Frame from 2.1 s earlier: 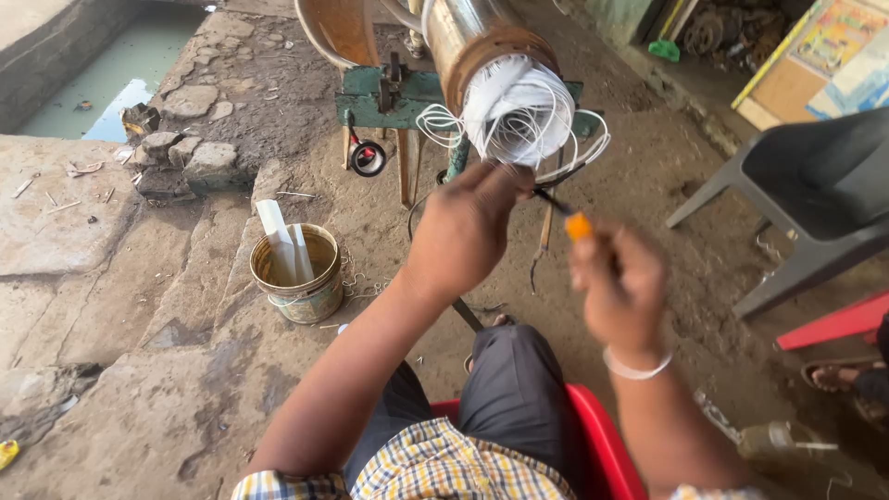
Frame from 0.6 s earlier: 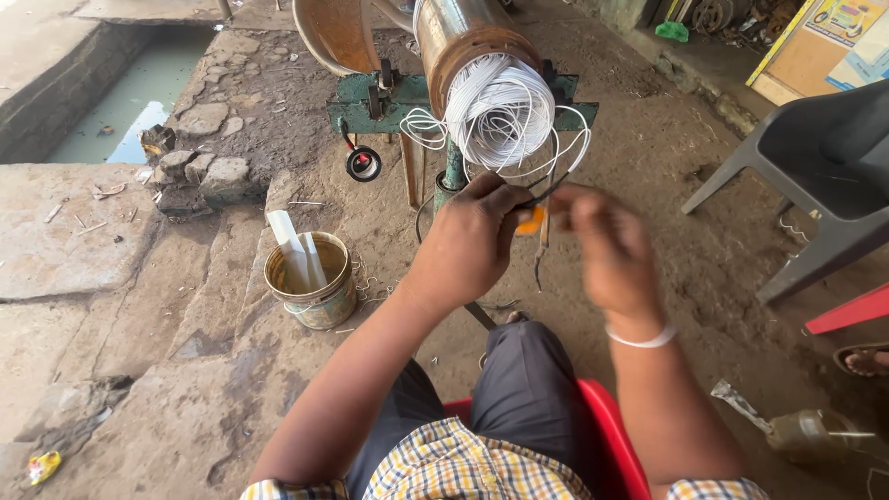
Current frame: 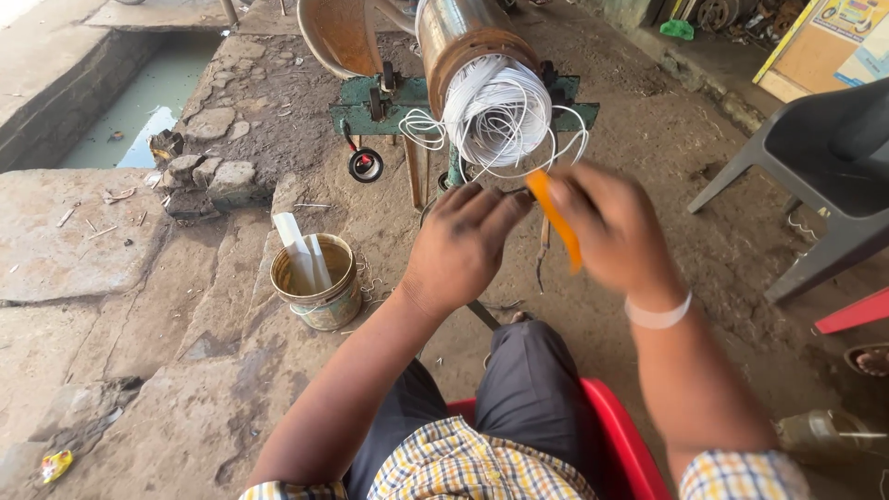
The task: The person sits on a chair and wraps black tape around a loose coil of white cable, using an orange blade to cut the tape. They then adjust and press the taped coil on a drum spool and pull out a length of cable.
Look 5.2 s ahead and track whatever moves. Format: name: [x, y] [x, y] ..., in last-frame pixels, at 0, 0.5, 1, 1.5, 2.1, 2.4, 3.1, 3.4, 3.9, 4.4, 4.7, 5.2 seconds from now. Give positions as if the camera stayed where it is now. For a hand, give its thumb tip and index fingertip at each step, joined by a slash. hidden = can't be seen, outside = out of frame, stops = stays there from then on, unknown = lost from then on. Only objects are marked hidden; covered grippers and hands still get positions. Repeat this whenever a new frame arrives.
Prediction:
black tape strip with orange backing: [551, 215] [534, 189] [548, 250] [537, 189] [535, 232] [510, 179] [546, 248] [533, 171] [531, 244] [554, 179] [521, 238] [524, 168]
white cable with black taped section: [542, 172] [548, 166] [542, 184] [565, 133] [532, 183] [562, 136] [529, 184] [527, 185] [529, 181] [563, 141] [542, 171] [563, 134]
left hand: [499, 222]/[522, 197] [513, 230]/[531, 194] [513, 207]/[523, 188] [500, 211]/[515, 181] [496, 198]/[503, 185] [502, 218]/[511, 186] [499, 195]/[496, 184] [503, 216]/[515, 179] [499, 202]/[508, 184] [507, 212]/[517, 176] [509, 205]/[525, 176] [506, 226]/[528, 186]
right hand: [558, 191]/[553, 194] [626, 178]/[559, 173] [540, 222]/[536, 231] [552, 156]/[523, 171] [543, 232]/[535, 243] [514, 178]/[502, 196] [553, 226]/[543, 236] [551, 166]/[538, 194] [528, 217]/[526, 234] [594, 145]/[555, 185] [538, 196]/[515, 191] [536, 165]/[530, 178]

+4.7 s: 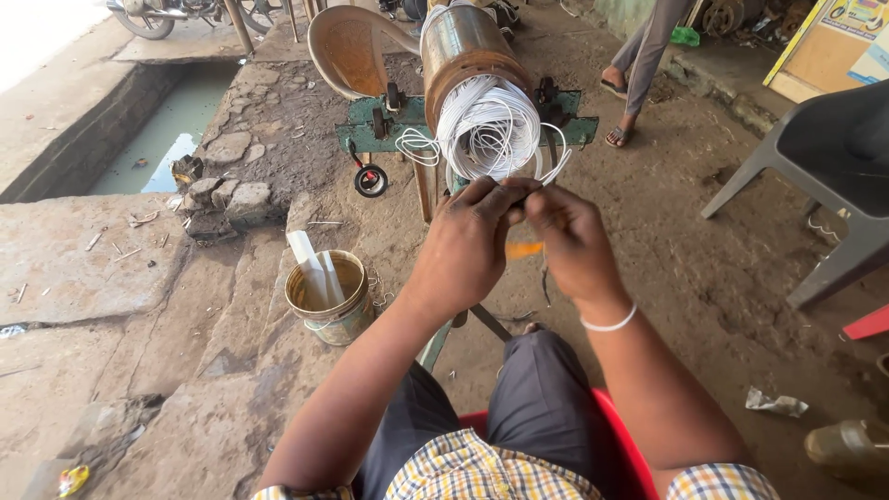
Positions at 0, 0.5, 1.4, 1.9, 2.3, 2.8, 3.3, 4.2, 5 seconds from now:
black tape strip with orange backing: [525, 249] [525, 180] [564, 228] [540, 214] [568, 226] [537, 247] [557, 229] [570, 258] [548, 268]
white cable with black taped section: [542, 182] [560, 146] [530, 190] [544, 186] [535, 189] [539, 181] [551, 154] [532, 186] [522, 192]
left hand: [511, 217]/[525, 188] [508, 237]/[528, 197] [503, 208]/[510, 196] [524, 210]/[530, 192] [515, 204]/[513, 188] [510, 207]/[523, 183] [504, 219]/[518, 193] [494, 215]/[512, 191] [497, 201]/[499, 183]
right hand: [539, 207]/[518, 203] [535, 177]/[531, 189] [563, 228]/[556, 233] [571, 198]/[536, 187] [579, 223]/[562, 231] [549, 190]/[524, 189] [562, 177]/[552, 200] [574, 201]/[553, 215] [545, 231]/[533, 241]

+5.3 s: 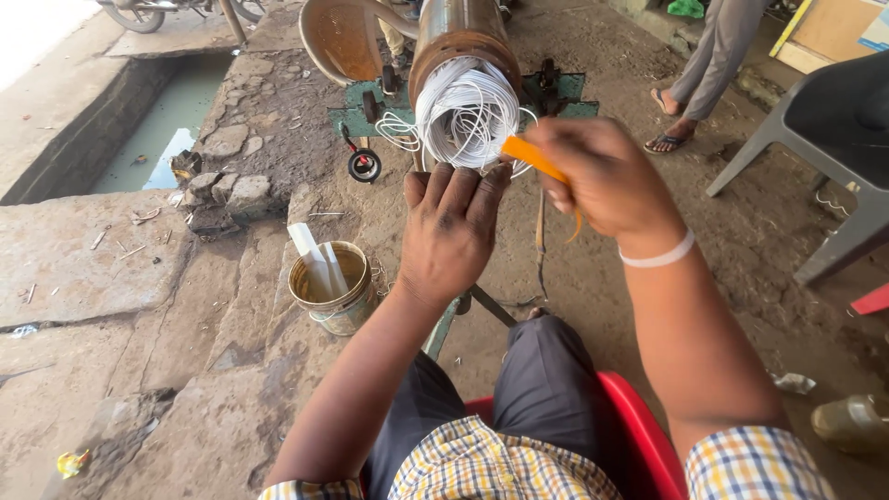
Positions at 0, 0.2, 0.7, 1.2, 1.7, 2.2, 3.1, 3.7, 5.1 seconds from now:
black tape strip with orange backing: [542, 164] [517, 191] [543, 217] [539, 278] [603, 142] [584, 133] [578, 111] stops
black electrical tape roll: [363, 165] [363, 165] [363, 165] [363, 165] [363, 165] [363, 165] [363, 165] [369, 169] [520, 346]
white cable with black taped section: [520, 171] [523, 167] [516, 179] [492, 185] [507, 198] stops
left hand: [497, 193]/[505, 158] [501, 195]/[505, 176] [502, 191]/[500, 188] [477, 174]/[477, 172] [450, 270]/[453, 246] [397, 339]/[391, 315] [409, 231]/[366, 191] [399, 156]/[355, 119] [513, 361]/[503, 341]
right hand: [552, 126]/[539, 159] [569, 159]/[543, 164] [516, 195]/[525, 196] [456, 306]/[461, 300] [597, 117]/[611, 76] [570, 72]/[588, 36] [528, 344]/[527, 322] [515, 343]/[514, 324] [520, 373]/[528, 357]

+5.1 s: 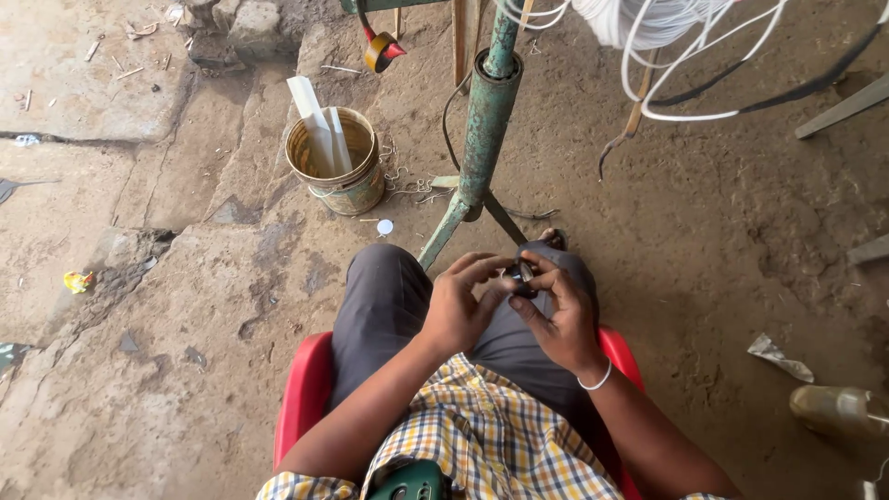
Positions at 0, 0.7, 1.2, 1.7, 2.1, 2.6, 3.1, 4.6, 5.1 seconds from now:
black electrical tape roll: [521, 276] [585, 239] outside [633, 168] [669, 141] [714, 86] [625, 160] [586, 119] [576, 131]
white cable with black taped section: [813, 86] [813, 86] outside [721, 103] [607, 96] [594, 75] [604, 89] [642, 119] [644, 109]
metal drum with white wire coil: [653, 17] [653, 17] outside outside stops
green swivel roller stand: [493, 83] [493, 83] outside outside stops
left hand: [509, 289]/[505, 265] [489, 198]/[497, 178] [461, 42]/outside [546, 164]/[556, 61] [541, 126]/[573, 82] [574, 94]/[568, 49] [490, 128]/[532, 88] [539, 147]/[573, 72] [543, 145]/[578, 111]
right hand: [514, 301]/[526, 287] [571, 257]/[589, 215] outside [593, 220]/[646, 117] [716, 153]/[645, 85] [832, 92]/[666, 70] [674, 183]/[629, 121] [578, 162]/[610, 72] [572, 166]/[594, 85]

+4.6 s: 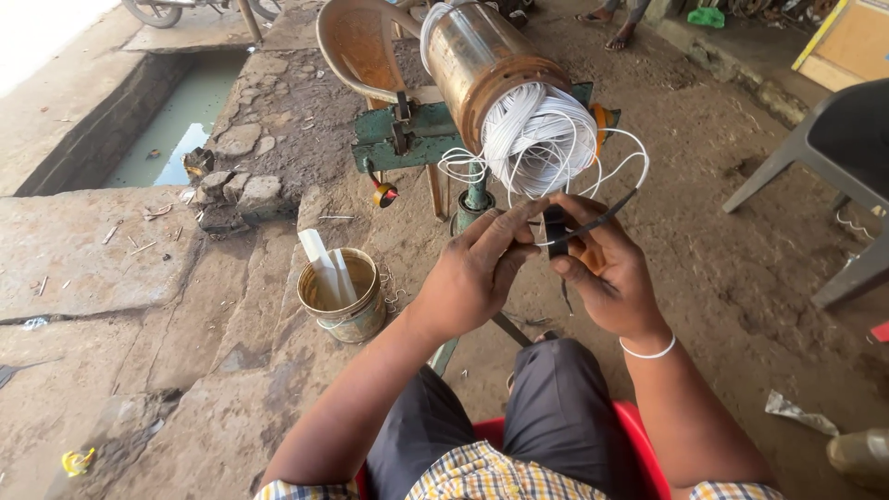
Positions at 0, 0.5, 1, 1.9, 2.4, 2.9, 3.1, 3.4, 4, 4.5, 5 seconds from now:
black electrical tape roll: [554, 231] [548, 239] [547, 263] [572, 212] [573, 253] [569, 248] [562, 214] [565, 249] [572, 223] [532, 228] [555, 244]
white cable with black taped section: [594, 222] [594, 215] [588, 219] [626, 215] [618, 222] [613, 214] [620, 216] [603, 216] [630, 216] [580, 226] [605, 250]
left hand: [524, 255]/[536, 202] [526, 253]/[547, 225] [533, 238]/[536, 225] [557, 262]/[557, 242] [549, 255]/[553, 238] [542, 251]/[547, 242] [548, 264]/[552, 249] [540, 240]/[541, 229] [558, 262]/[560, 251] [523, 256]/[515, 247] [526, 283]/[538, 268]
right hand: [556, 261]/[561, 196] [553, 265]/[553, 205] [554, 293]/[547, 238] [573, 230]/[605, 204] [585, 291]/[572, 242] [577, 284]/[575, 226] [562, 232]/[587, 211] [561, 283]/[562, 223] [577, 233]/[583, 194] [537, 277]/[563, 176] [554, 297]/[566, 213]

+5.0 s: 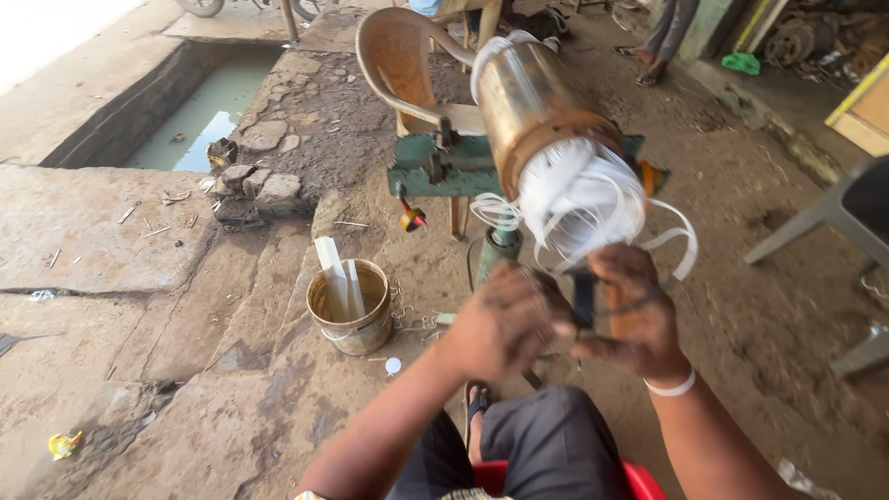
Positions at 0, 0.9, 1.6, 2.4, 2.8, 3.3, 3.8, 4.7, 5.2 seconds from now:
black electrical tape roll: [582, 297] [640, 336] [622, 279] [659, 276] [651, 321] [622, 318] [620, 290] [639, 282] [660, 306]
white cable with black taped section: [632, 306] [680, 308] [684, 285] [631, 244] [694, 287] [662, 301] [680, 293] [689, 284] [701, 279]
left hand: [548, 334]/[563, 321] [606, 331]/[615, 323] [603, 321]/[610, 311] [622, 313]/[640, 305] [608, 318]/[626, 312] [602, 330]/[606, 314] [611, 337]/[609, 321] [620, 323]/[623, 306] [625, 319]/[643, 305]
right hand: [576, 352]/[597, 267] [647, 369]/[648, 315] [616, 313]/[647, 294] [649, 309]/[664, 278] [651, 348]/[651, 293] [619, 347]/[627, 307] [617, 314]/[655, 304] [639, 326]/[653, 289] [667, 330]/[679, 290]

